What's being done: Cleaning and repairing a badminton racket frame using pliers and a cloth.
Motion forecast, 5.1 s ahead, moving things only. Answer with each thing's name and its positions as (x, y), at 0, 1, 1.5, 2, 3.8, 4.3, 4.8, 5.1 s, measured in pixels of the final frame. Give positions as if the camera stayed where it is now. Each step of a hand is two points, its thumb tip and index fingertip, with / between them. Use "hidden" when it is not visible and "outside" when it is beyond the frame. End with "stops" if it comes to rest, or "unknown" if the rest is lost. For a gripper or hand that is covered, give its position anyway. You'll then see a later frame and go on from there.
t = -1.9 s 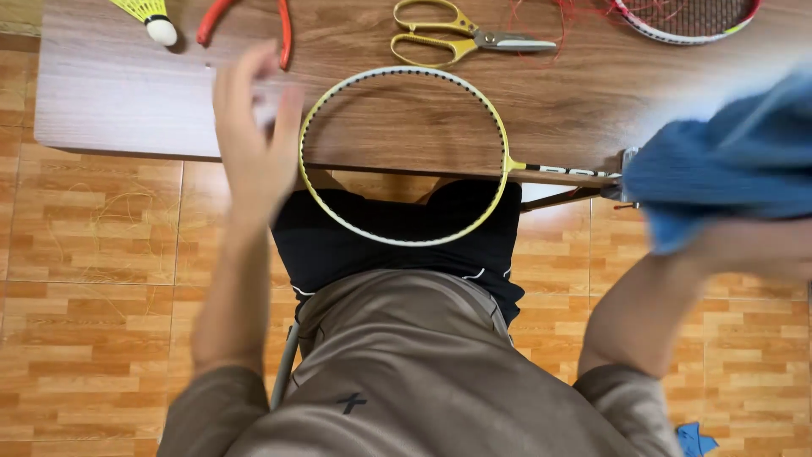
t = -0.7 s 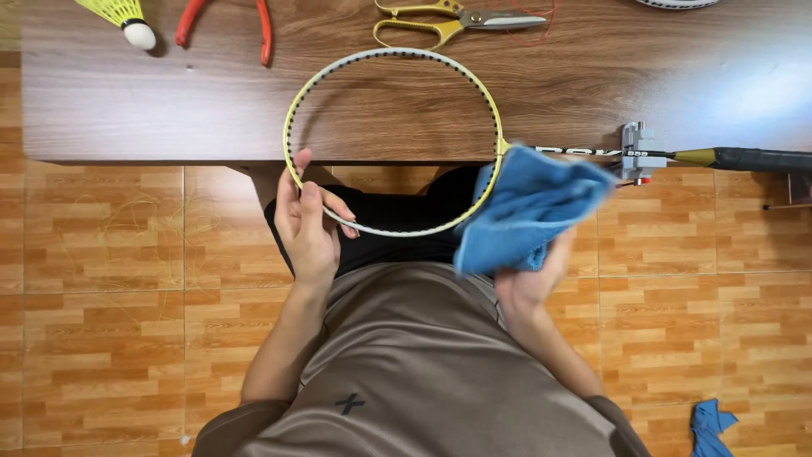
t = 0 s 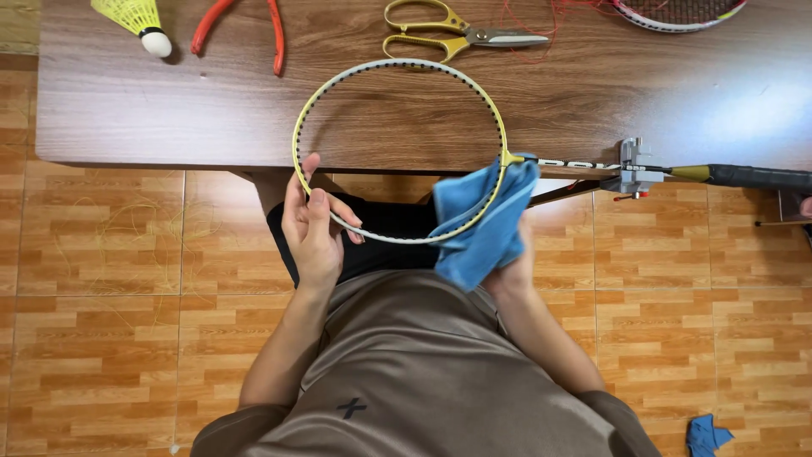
blue microfiber cloth: (482, 222) (484, 270) (531, 240) (467, 240) (210, 85) (204, 63) outside outside
left hand: (317, 188)/(317, 156) (176, 55)/(124, 23) unknown
right hand: (517, 207)/(490, 187) (510, 254)/(500, 231) (576, 242)/(545, 213) (498, 230)/(489, 210) (500, 268)/(500, 258) (766, 206)/(798, 207) (731, 192)/(706, 177) (699, 182)/(674, 173)

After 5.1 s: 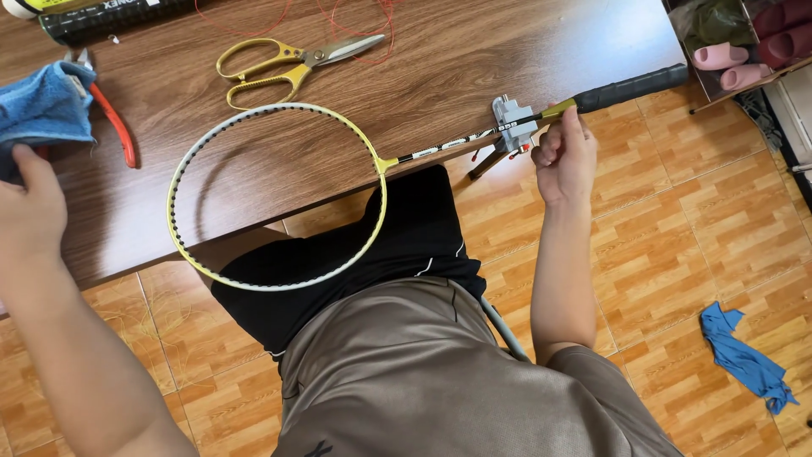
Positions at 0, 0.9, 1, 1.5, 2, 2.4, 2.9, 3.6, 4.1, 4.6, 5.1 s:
blue microfiber cloth: (43, 109) (41, 108) (40, 105) (41, 104) (42, 107) (43, 108) (43, 106) (35, 113) (35, 102) (38, 107) (25, 125)
left hand: (26, 166)/(33, 165) (21, 160)/(6, 133) (22, 165)/(8, 139) (25, 164)/(30, 168) (25, 163)/(30, 166) (27, 165)/(32, 169) (25, 166)/(30, 171) (33, 152)/outside (67, 165)/outside (52, 165)/outside (159, 278)/(133, 270)
right hand: (578, 108)/(555, 108) (612, 104)/(577, 99) (631, 100)/(596, 92) (705, 78)/(672, 78) (693, 81)/(680, 72) (700, 83)/(677, 76) (599, 112)/(584, 115) (564, 122)/(554, 124) (556, 128)/(550, 128) (550, 136)/(547, 138) (544, 145)/(514, 170)

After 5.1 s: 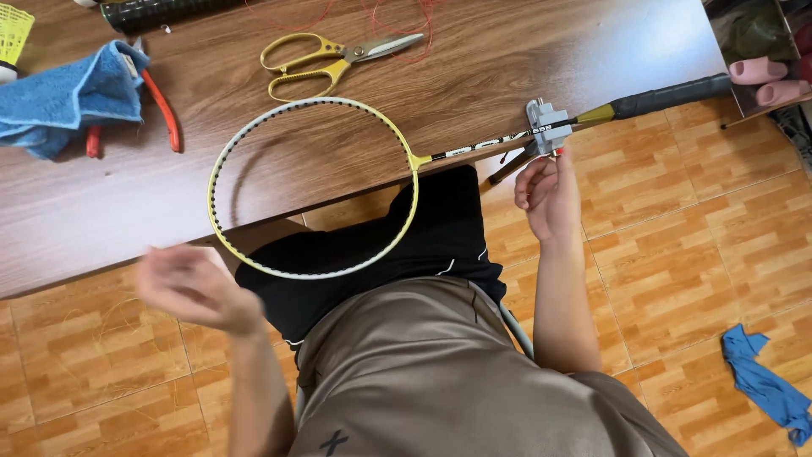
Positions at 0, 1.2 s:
left hand: (182, 259)/(158, 249) (243, 250)/(229, 214)
right hand: (568, 152)/(536, 175) (554, 162)/(553, 155)

